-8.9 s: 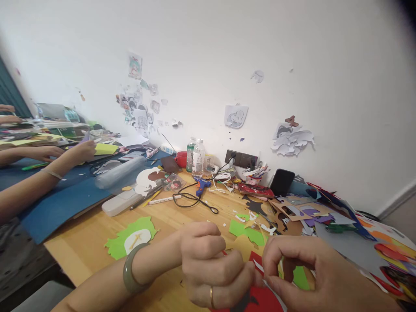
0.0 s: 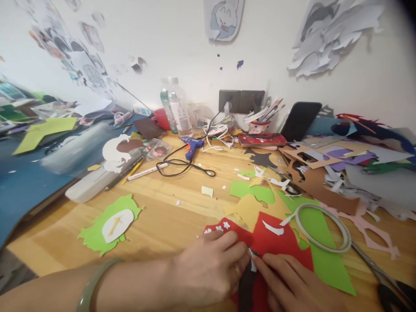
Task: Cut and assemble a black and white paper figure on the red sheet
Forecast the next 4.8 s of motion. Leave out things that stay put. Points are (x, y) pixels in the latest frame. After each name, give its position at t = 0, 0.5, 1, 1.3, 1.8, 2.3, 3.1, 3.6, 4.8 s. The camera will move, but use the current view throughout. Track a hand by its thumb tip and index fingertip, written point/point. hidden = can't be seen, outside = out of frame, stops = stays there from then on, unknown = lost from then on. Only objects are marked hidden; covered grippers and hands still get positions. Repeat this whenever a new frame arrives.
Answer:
black paper figure cutout: (247, 282) (247, 284) (247, 284) (247, 284) (250, 286) (247, 293) stops
curved white paper strip: (273, 229) (273, 229) (273, 229) (273, 229) (274, 232) (263, 246) (260, 257) (264, 249) (273, 241)
left hand: (244, 275)/(249, 256) (245, 276)/(248, 256) (245, 277)/(246, 258) (245, 278)/(246, 259) (242, 271)/(251, 261) (255, 270)/(274, 261) (256, 274)/(269, 265) (258, 266)/(264, 259) (260, 216)/(262, 220)

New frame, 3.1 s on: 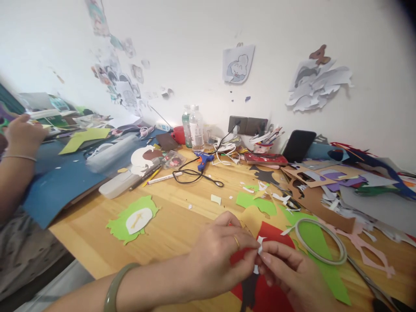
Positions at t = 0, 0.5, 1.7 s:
curved white paper strip: (261, 245) (264, 243) (272, 237)
left hand: (258, 254)/(267, 248) (259, 252)/(264, 249) (262, 216)/(263, 221)
right hand: (260, 251)/(256, 254) (260, 254)/(258, 257) (272, 251)/(274, 258)

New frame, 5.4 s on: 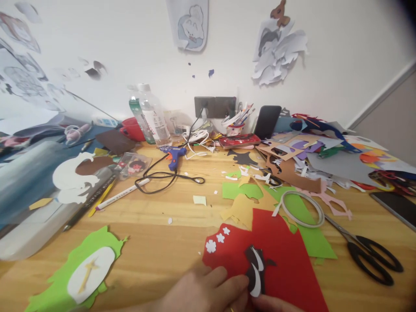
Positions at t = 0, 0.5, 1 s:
black paper figure cutout: (255, 271) (257, 275) (258, 282)
left hand: (242, 300)/(244, 290) (242, 308)/(247, 295) (243, 307)/(249, 299)

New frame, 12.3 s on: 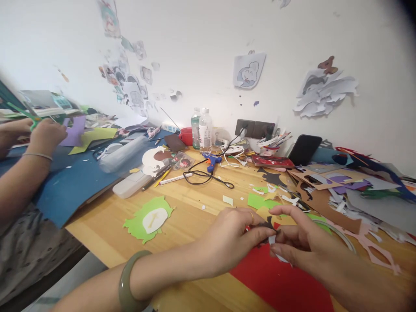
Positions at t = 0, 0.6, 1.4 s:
black paper figure cutout: (268, 230) (273, 233) (262, 219)
curved white paper strip: (276, 250) (281, 259) (265, 228)
left hand: (271, 231)/(268, 245) (279, 243)/(273, 249) (265, 210)/(260, 215)
right hand: (270, 240)/(269, 216) (270, 245)/(266, 226) (285, 234)/(287, 232)

